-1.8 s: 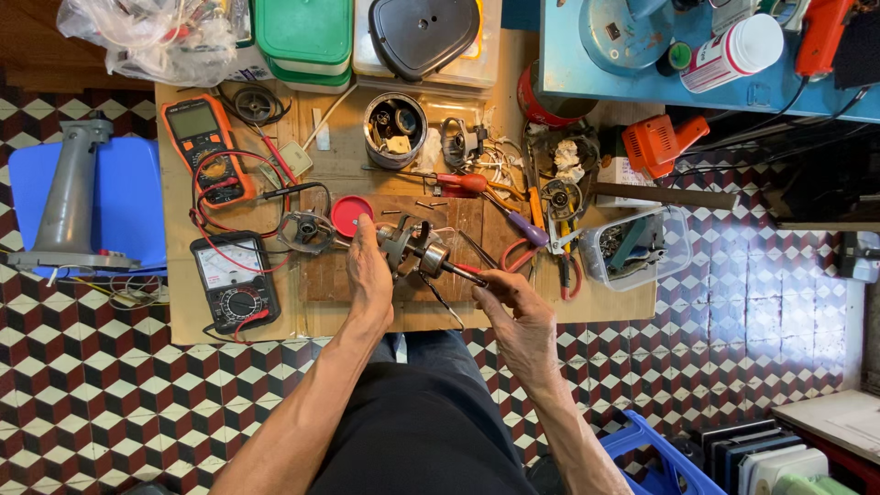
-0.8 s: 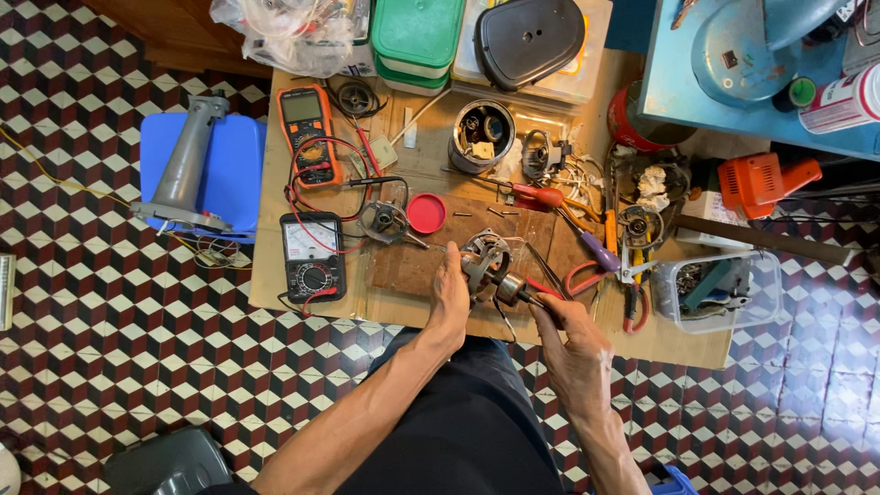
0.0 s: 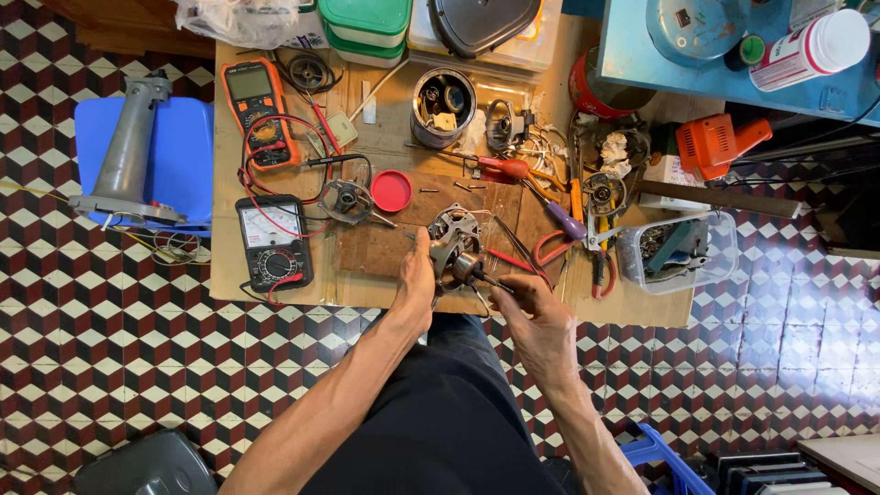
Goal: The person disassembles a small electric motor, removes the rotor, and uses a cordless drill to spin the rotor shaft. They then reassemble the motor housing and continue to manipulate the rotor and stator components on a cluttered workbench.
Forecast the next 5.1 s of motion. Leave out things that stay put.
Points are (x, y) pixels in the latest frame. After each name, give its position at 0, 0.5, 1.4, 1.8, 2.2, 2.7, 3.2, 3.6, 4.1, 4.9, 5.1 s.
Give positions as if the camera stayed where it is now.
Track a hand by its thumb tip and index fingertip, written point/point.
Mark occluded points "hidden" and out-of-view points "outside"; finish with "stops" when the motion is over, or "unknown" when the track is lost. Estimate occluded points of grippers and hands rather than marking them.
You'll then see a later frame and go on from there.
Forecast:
rotor with shaft and metal end cap: (455, 260) (452, 260) (448, 262) (447, 262) (369, 271) (356, 262) (374, 249) (387, 241) (475, 206) (482, 193) (484, 188)
motor stator with housing and wires: (455, 227) (455, 227) (455, 227) (455, 227) (455, 227) (455, 231) (457, 234) (500, 235) (566, 227) (548, 203) (546, 199)
left hand: (418, 232)/(449, 248) (416, 235)/(447, 248) (411, 230)/(441, 257) (409, 229)/(438, 250) (326, 261)/(357, 264) (314, 249)/(353, 244) (326, 235)/(368, 234) (334, 220)/(369, 221) (425, 171)/(455, 189) (429, 165)/(447, 173) (434, 159)/(450, 168)
right hand: (498, 297)/(503, 281) (492, 296)/(496, 283) (483, 294)/(490, 276) (474, 286)/(478, 269) (480, 284)/(506, 261) (443, 254)/(475, 218) (440, 254)/(480, 206) (495, 235)/(490, 227) (581, 236)/(560, 222) (537, 203)/(534, 193) (544, 200)/(531, 194)

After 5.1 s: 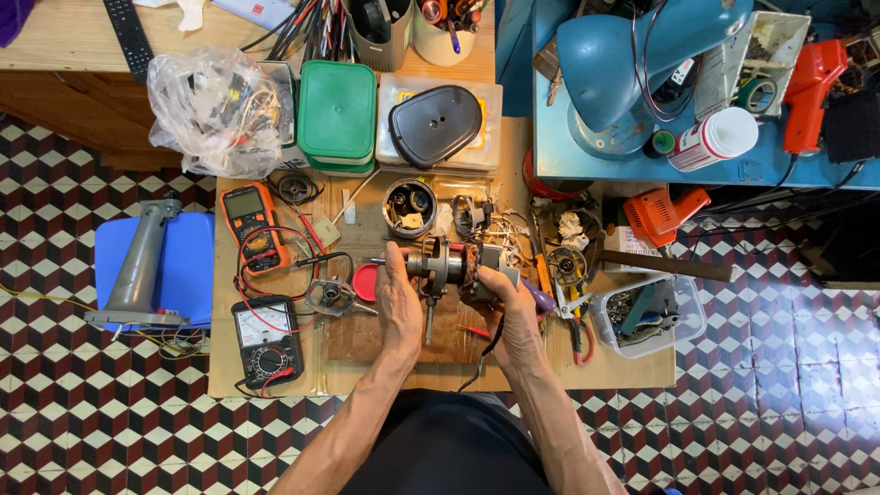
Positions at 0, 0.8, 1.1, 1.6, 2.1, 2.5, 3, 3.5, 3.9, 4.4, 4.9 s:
rotor with shaft and metal end cap: (440, 267) (447, 261) (472, 268) (475, 274) (481, 280) (476, 281) (474, 282) (454, 277) (392, 289) stops
motor stator with housing and wires: (488, 272) (496, 269) (512, 271) (525, 279) (523, 281) (521, 281) (519, 282) (505, 272) (448, 268) (446, 261) (437, 271)
left hand: (389, 250)/(411, 252) (395, 242)/(421, 255) (428, 249)/(442, 262) (438, 258)/(452, 260) (442, 268)/(465, 265) (439, 269)/(458, 263) (442, 272)/(455, 266) (398, 278)/(433, 274) (366, 281)/(395, 267) (391, 280)/(417, 271) (393, 274)/(423, 265)
right hand: (487, 273)/(480, 268) (507, 269)/(489, 263) (527, 276)/(509, 266) (549, 289)/(522, 258) (546, 289)/(516, 263) (548, 292)/(517, 264) (546, 292)/(515, 265) (508, 284)/(504, 261) (417, 296)/(479, 235) (414, 290)/(470, 228) (426, 287)/(478, 223)

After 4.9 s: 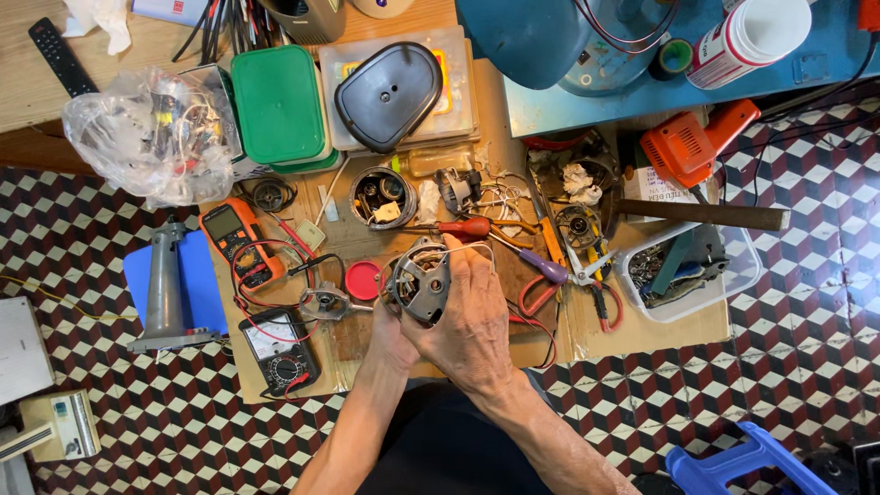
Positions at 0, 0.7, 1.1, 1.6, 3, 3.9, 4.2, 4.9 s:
rotor with shaft and metal end cap: (393, 289) hidden hidden hidden (462, 249) (459, 245) (457, 249) (418, 276)
motor stator with housing and wires: (425, 282) (425, 288) (426, 286) (437, 273) (496, 244) (497, 241) (498, 244) (456, 281)
left hand: (395, 272)/(426, 258) (405, 272)/(427, 262) (406, 276)/(426, 265) (419, 262)/(437, 252) (424, 237)/(443, 230) (457, 242)/(464, 229) (461, 243)/(469, 228) (396, 253)/(443, 238)
right hand: (409, 308)/(453, 233) (408, 313)/(448, 238) (412, 313)/(450, 239) (426, 290)/(465, 218) (481, 247)/(495, 227) (496, 248)/(496, 232) (489, 251)/(502, 241) (442, 335)/(481, 242)

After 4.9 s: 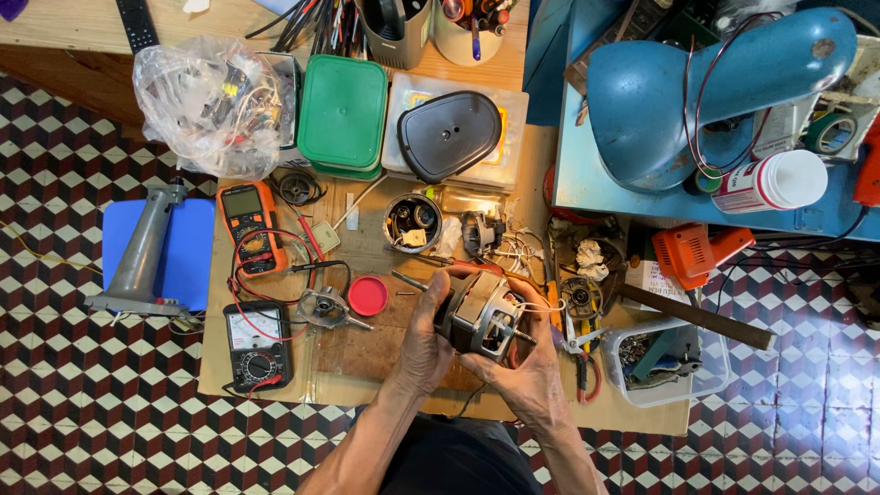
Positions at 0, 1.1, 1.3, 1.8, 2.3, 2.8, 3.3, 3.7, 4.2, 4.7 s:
rotor with shaft and metal end cap: (448, 301) (450, 303) (435, 299) (421, 306) (429, 309) (441, 304) (443, 303) (444, 308) (437, 312) (417, 322)
motor stator with housing and wires: (484, 315) (483, 320) (459, 322) (449, 322) (458, 316) (471, 305) (475, 303) (474, 319) (471, 325) (444, 337)
left hand: (437, 274)/(478, 271) (449, 277)/(479, 276) (423, 272)/(470, 277) (411, 280)/(466, 283) (422, 279)/(470, 281) (432, 278)/(459, 284) (440, 291)/(456, 300) (430, 295)/(443, 297) (469, 345)/(436, 281) (433, 365)/(436, 303)
right hand: (460, 365)/(511, 283) (454, 355)/(503, 294) (430, 358)/(496, 291) (428, 354)/(478, 291) (431, 347)/(491, 292) (482, 307)/(484, 296) (498, 305)/(482, 295) (484, 334)/(491, 304) (456, 344)/(501, 317) (468, 380)/(485, 334)

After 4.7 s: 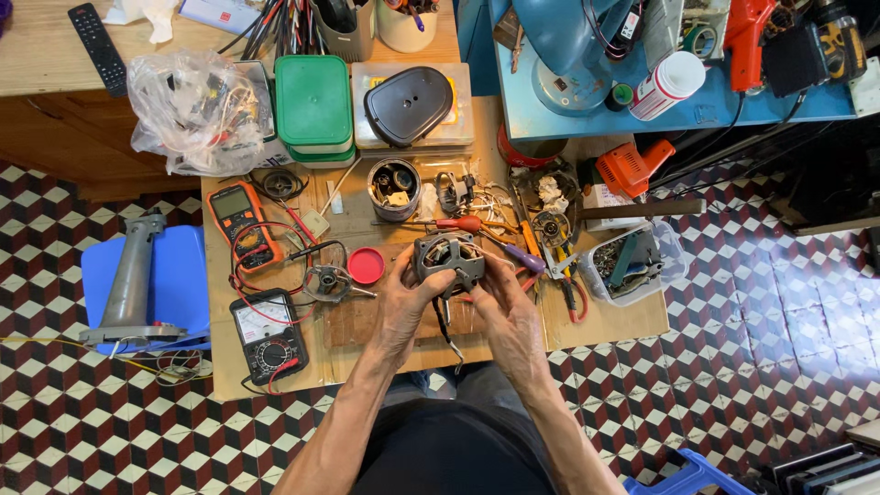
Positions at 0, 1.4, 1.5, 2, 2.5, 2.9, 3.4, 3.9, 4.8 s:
rotor with shaft and metal end cap: (422, 257) (420, 319) (414, 321) (417, 275) (439, 268) (448, 261) (454, 261) (438, 258) (411, 292)
motor stator with housing and wires: (448, 263) (372, 320) (365, 319) (374, 278) (396, 266) (411, 258) (418, 260) (398, 258) (377, 287)
left hand: (445, 281)/(434, 245) (326, 293)/(394, 282) (324, 291)/(398, 278) (331, 265)/(399, 253) (354, 243)/(416, 247) (361, 249)/(425, 246) (366, 251)/(429, 247) (361, 250)/(419, 245) (334, 273)/(380, 274)
right hand: (478, 289)/(483, 255) (470, 300)/(487, 334) (465, 302)/(489, 333) (482, 258)/(486, 297) (492, 258)/(493, 298) (498, 246)/(494, 282) (501, 245)/(510, 277) (498, 246)/(486, 276) (447, 284)/(453, 314)

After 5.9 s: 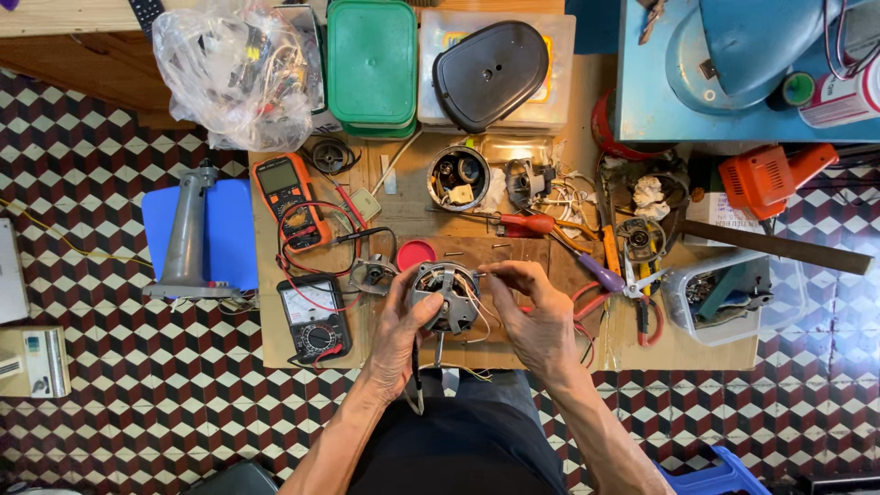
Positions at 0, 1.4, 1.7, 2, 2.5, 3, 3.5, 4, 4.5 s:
rotor with shaft and metal end cap: (419, 289) (412, 293) (409, 281) (436, 266) (442, 265) (449, 257) (451, 253) hidden hidden
motor stator with housing and wires: (445, 298) (434, 302) (433, 282) (464, 269) (472, 260) (480, 253) (483, 251) (481, 252) (480, 258)
small metal screw: (500, 246) (500, 246) (496, 276) (492, 309) (481, 303) (478, 301) hidden hidden hidden
left hand: (434, 300)/(427, 267) (411, 299)/(429, 291) (412, 286)/(419, 273) (447, 274)/(445, 262) (468, 264)/(481, 253) (479, 263)/(449, 253) (479, 257)/(452, 250) (478, 246)/(472, 251) (473, 254)/(454, 250)
right hand: (492, 284)/(498, 265) (509, 260)/(506, 242) (507, 250)/(511, 237) (504, 326)/(514, 310) (490, 315)/(502, 304) (486, 309)/(491, 299) (489, 302)/(496, 296) (482, 320)/(487, 286) (471, 341)/(478, 299)

